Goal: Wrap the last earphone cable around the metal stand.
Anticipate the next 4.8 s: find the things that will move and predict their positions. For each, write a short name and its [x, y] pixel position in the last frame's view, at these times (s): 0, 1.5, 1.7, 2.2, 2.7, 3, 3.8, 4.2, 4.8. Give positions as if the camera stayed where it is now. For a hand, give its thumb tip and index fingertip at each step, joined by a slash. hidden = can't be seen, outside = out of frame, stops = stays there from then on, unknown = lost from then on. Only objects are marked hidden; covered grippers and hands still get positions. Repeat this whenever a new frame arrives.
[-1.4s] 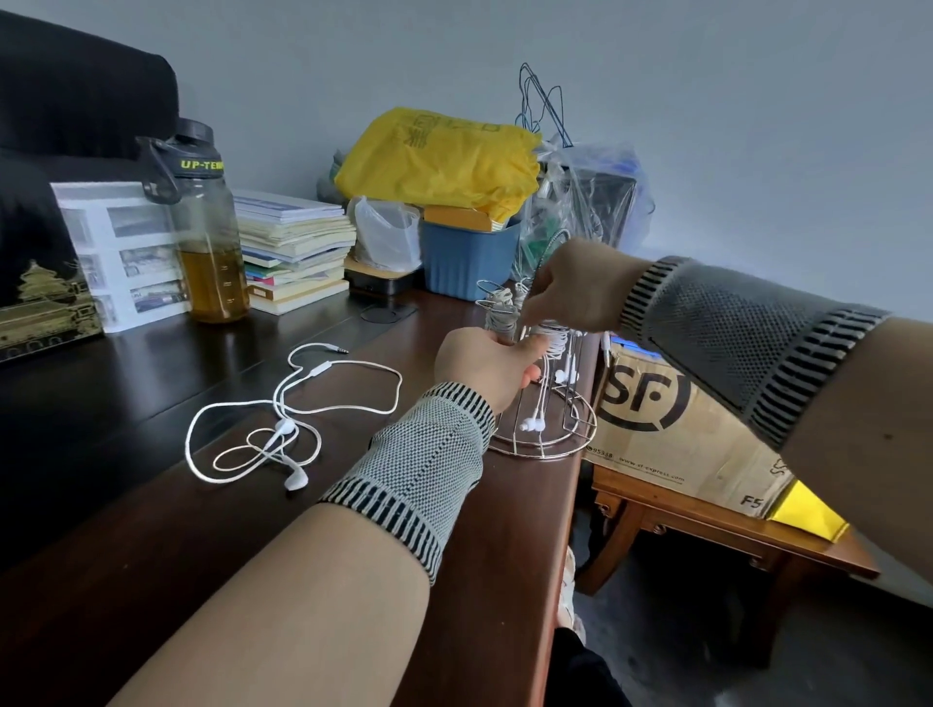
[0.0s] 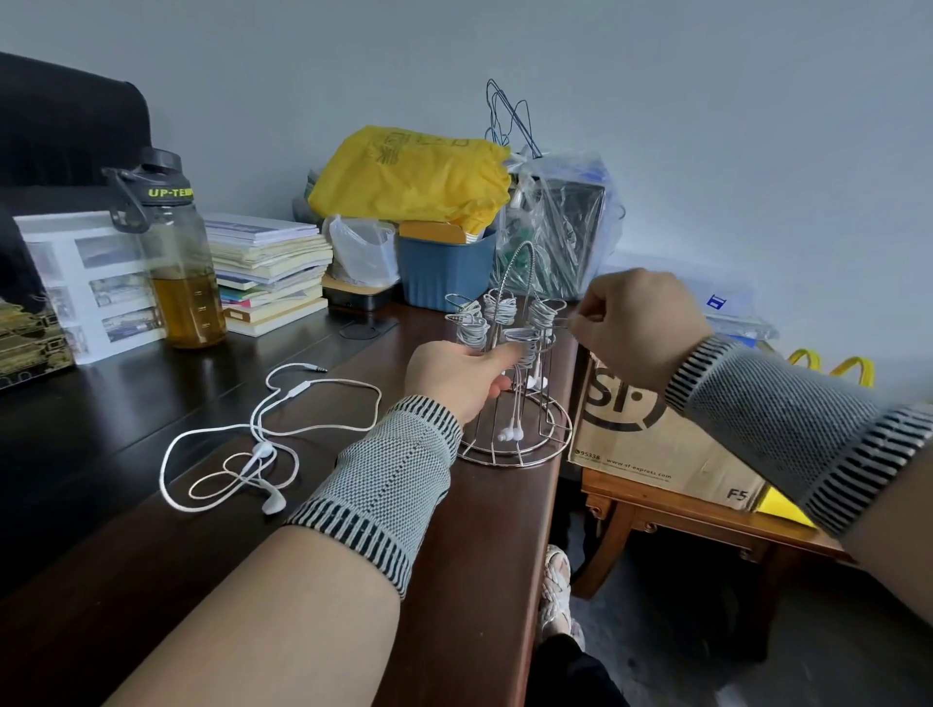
metal wire stand: [516, 386] [491, 378] [495, 378] [516, 378] stops
white wired earphones: [522, 347] [510, 333] [521, 335] [523, 341] [557, 342] stops
left hand: [523, 340]/[511, 372] [488, 354]/[495, 380] [487, 364]/[501, 387] [480, 302]/[491, 302] [553, 332]/[538, 333] [551, 327]/[540, 336] [545, 332]/[561, 334] [547, 342]/[568, 334] [550, 343]/[570, 337]
right hand: [576, 310]/[586, 325] [500, 359]/[496, 351] [508, 362]/[500, 344] [505, 362]/[504, 346] [532, 365]/[535, 350] [544, 364]/[547, 350] [547, 344]/[566, 344] [553, 344]/[562, 340] [553, 346]/[565, 349]

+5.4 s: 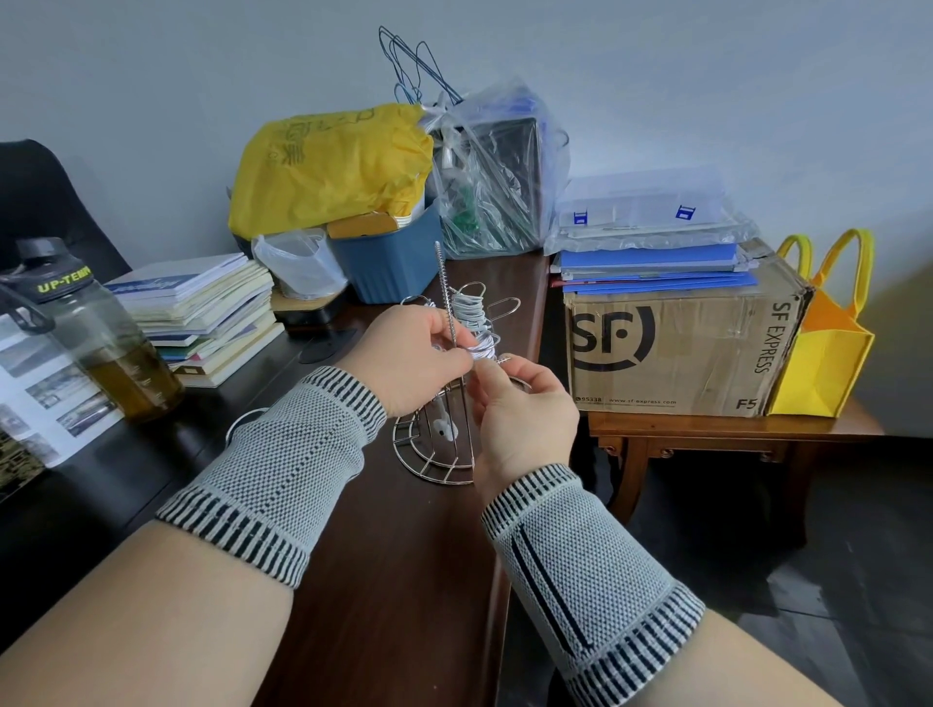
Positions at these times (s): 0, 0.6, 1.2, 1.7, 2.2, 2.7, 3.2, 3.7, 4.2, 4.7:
white wired earphones: [484, 347] [483, 345] [479, 344] [472, 357] [477, 362] [475, 364] [450, 372] [450, 370] [448, 361] [441, 360]
left hand: [474, 355]/[477, 351] [475, 350]/[475, 352] [466, 350]/[474, 350] [474, 348]/[477, 342] [469, 363]/[472, 350] [446, 371]/[460, 407] [425, 349]/[431, 384] [444, 351]/[442, 371] [421, 357]/[435, 369] [412, 400]/[419, 397]
right hand: [475, 355]/[497, 355] [475, 355]/[483, 351] [473, 352]/[470, 345] [471, 366]/[476, 353] [513, 345]/[510, 338] [487, 319]/[486, 366] [452, 331]/[460, 371] [454, 333]/[461, 371] [488, 353]/[471, 373] [476, 430]/[479, 405]

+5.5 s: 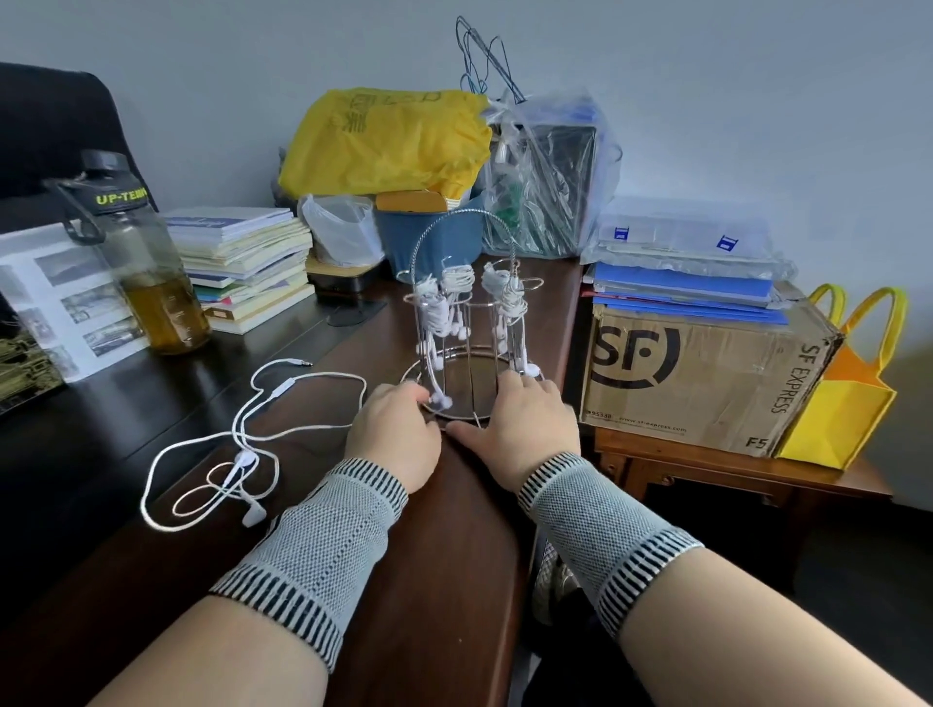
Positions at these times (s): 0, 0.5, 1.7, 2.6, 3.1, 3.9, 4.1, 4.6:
white wired earphones: [245, 440] [245, 440] [245, 440] [271, 436] [289, 450] [315, 440] [321, 442] [331, 436]
left hand: [430, 413]/[426, 387] [434, 415]/[429, 394] [291, 396]/[316, 364] [254, 431]/[225, 470] [259, 489]/[275, 476] [297, 461]/[283, 478] [297, 469]/[289, 478] [316, 442]/[306, 451]
right hand: [442, 417]/[497, 387] [442, 413]/[492, 399] [335, 442]/[342, 423] [344, 412]/[362, 411] [259, 510]/[296, 499] [328, 460]/[334, 456] [328, 451]/[334, 451] [339, 444]/[337, 445]

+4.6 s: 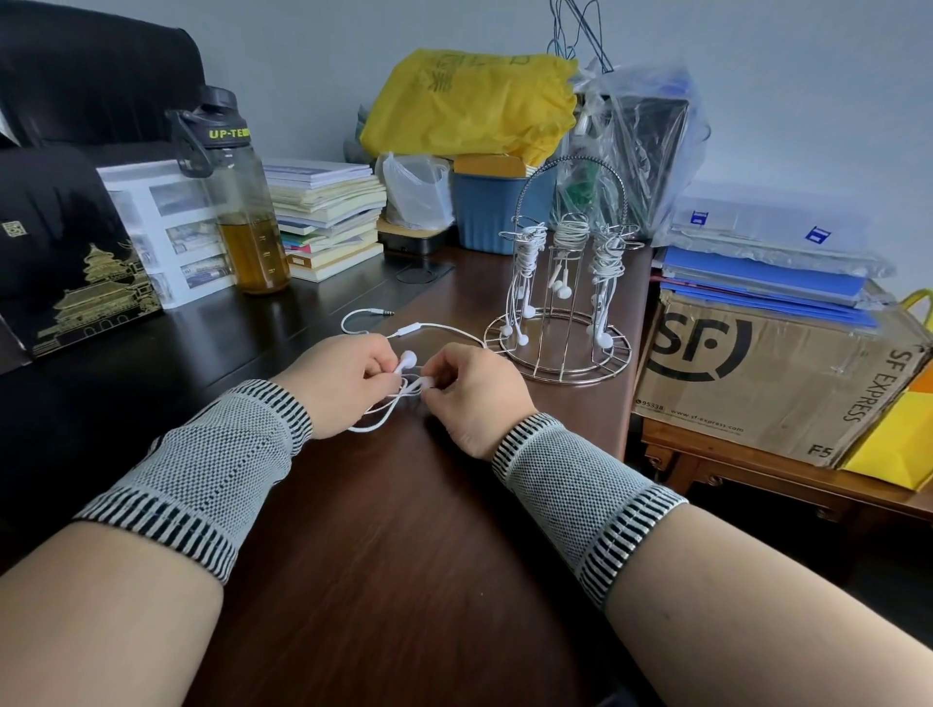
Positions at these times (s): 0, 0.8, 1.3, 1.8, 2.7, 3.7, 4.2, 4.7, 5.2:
white wired earphones: [405, 379] [402, 366] [406, 357] [400, 362] [455, 353] [486, 361] [481, 360] [485, 342] [461, 352]
left hand: [402, 376]/[393, 383] [386, 332]/[392, 348] [393, 342]/[392, 353] [373, 297]/[391, 318] [544, 284]/[512, 298] [554, 224]/[542, 263] [552, 249]/[561, 263] [531, 274]/[504, 310] [494, 289]/[490, 318]
right hand: [426, 380]/[423, 381] [435, 359]/[433, 361] [440, 344]/[443, 350] [468, 326]/[469, 329] [556, 234]/[562, 234] [594, 256]/[583, 226] [555, 252]/[543, 245] [576, 233]/[564, 240] [574, 269]/[571, 283]

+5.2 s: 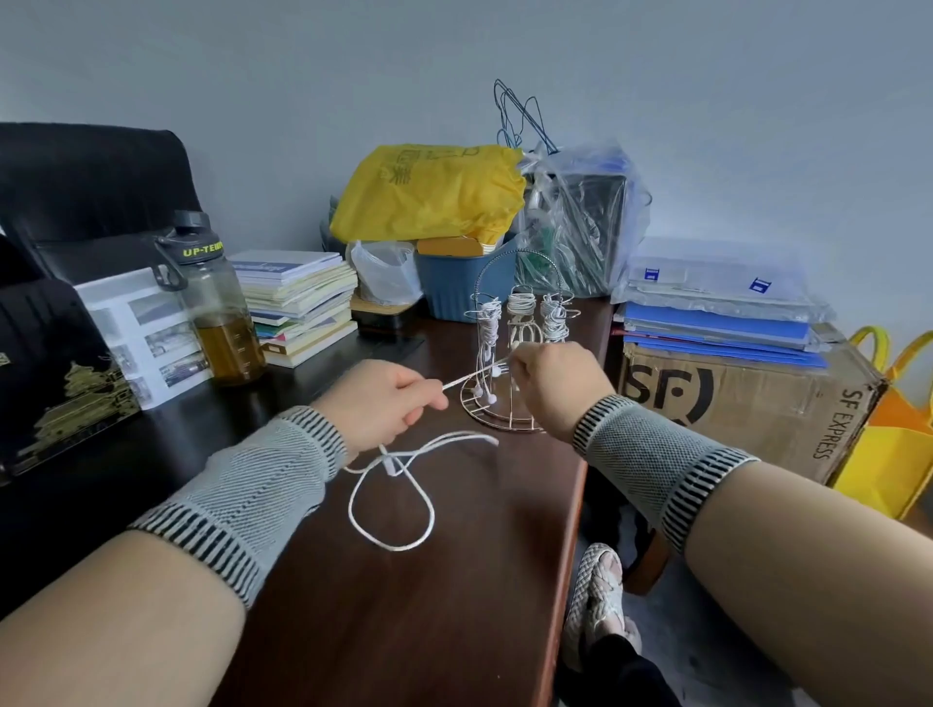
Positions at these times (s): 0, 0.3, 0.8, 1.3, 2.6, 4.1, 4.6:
white wired earphones: [415, 449] [350, 421] [341, 502] [416, 406] [477, 409] [513, 413] [523, 409]
left hand: [441, 389]/[440, 415] [371, 398]/[373, 420] [455, 415]/[450, 434] [383, 379]/[378, 398] [393, 386]/[394, 396] [444, 457]/[436, 495] [497, 363]/[494, 359]
right hand: [517, 359]/[518, 369] [543, 354]/[545, 375] [448, 435]/[428, 357] [513, 414]/[548, 461] [549, 407]/[551, 437] [562, 405]/[564, 445] [563, 375]/[599, 440]

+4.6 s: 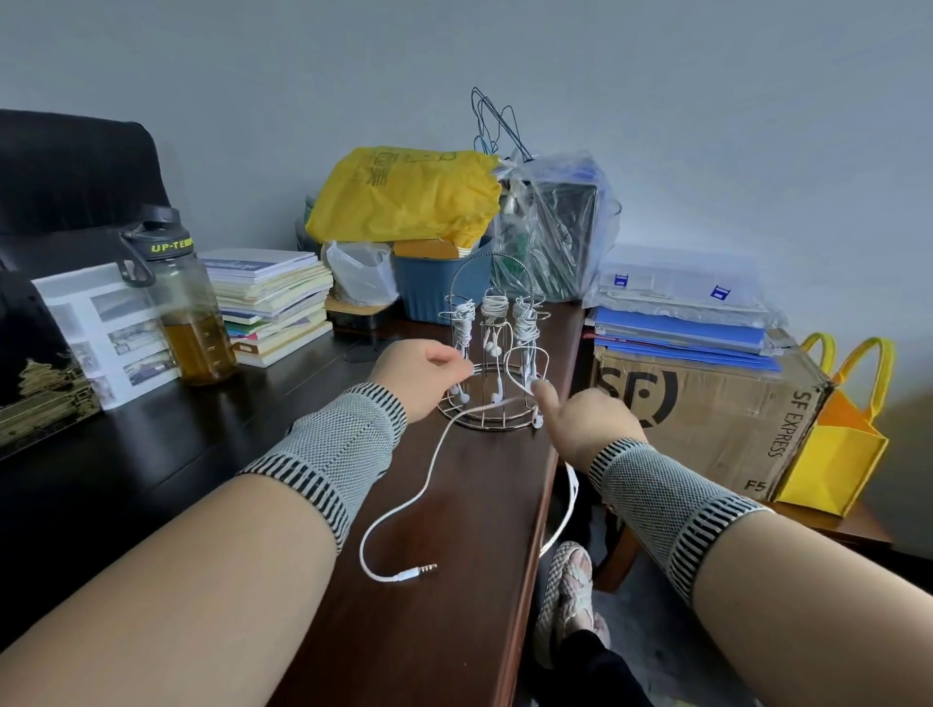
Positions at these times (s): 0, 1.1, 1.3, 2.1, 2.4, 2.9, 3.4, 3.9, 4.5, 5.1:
white wired earphones: [496, 407] [525, 431] [515, 440] [512, 444] [511, 445] [516, 444] [515, 441] [510, 440] [490, 424] [492, 421]
left hand: [470, 361]/[468, 358] [490, 353]/[504, 346] [494, 358]/[507, 352] [485, 363]/[490, 368] [477, 359]/[486, 363] [480, 357]/[485, 366] [481, 364]/[486, 373] [497, 374]/[501, 389] [493, 384]/[499, 384] [506, 367]/[518, 364]
right hand: [534, 374]/[567, 436] [508, 348]/[507, 359] [502, 344]/[503, 349] [519, 378]/[523, 369] [534, 379]/[550, 376] [533, 341]/[531, 353] [521, 275]/[528, 297] [498, 258]/[505, 279] [485, 403]/[477, 418] [496, 418]/[504, 448]

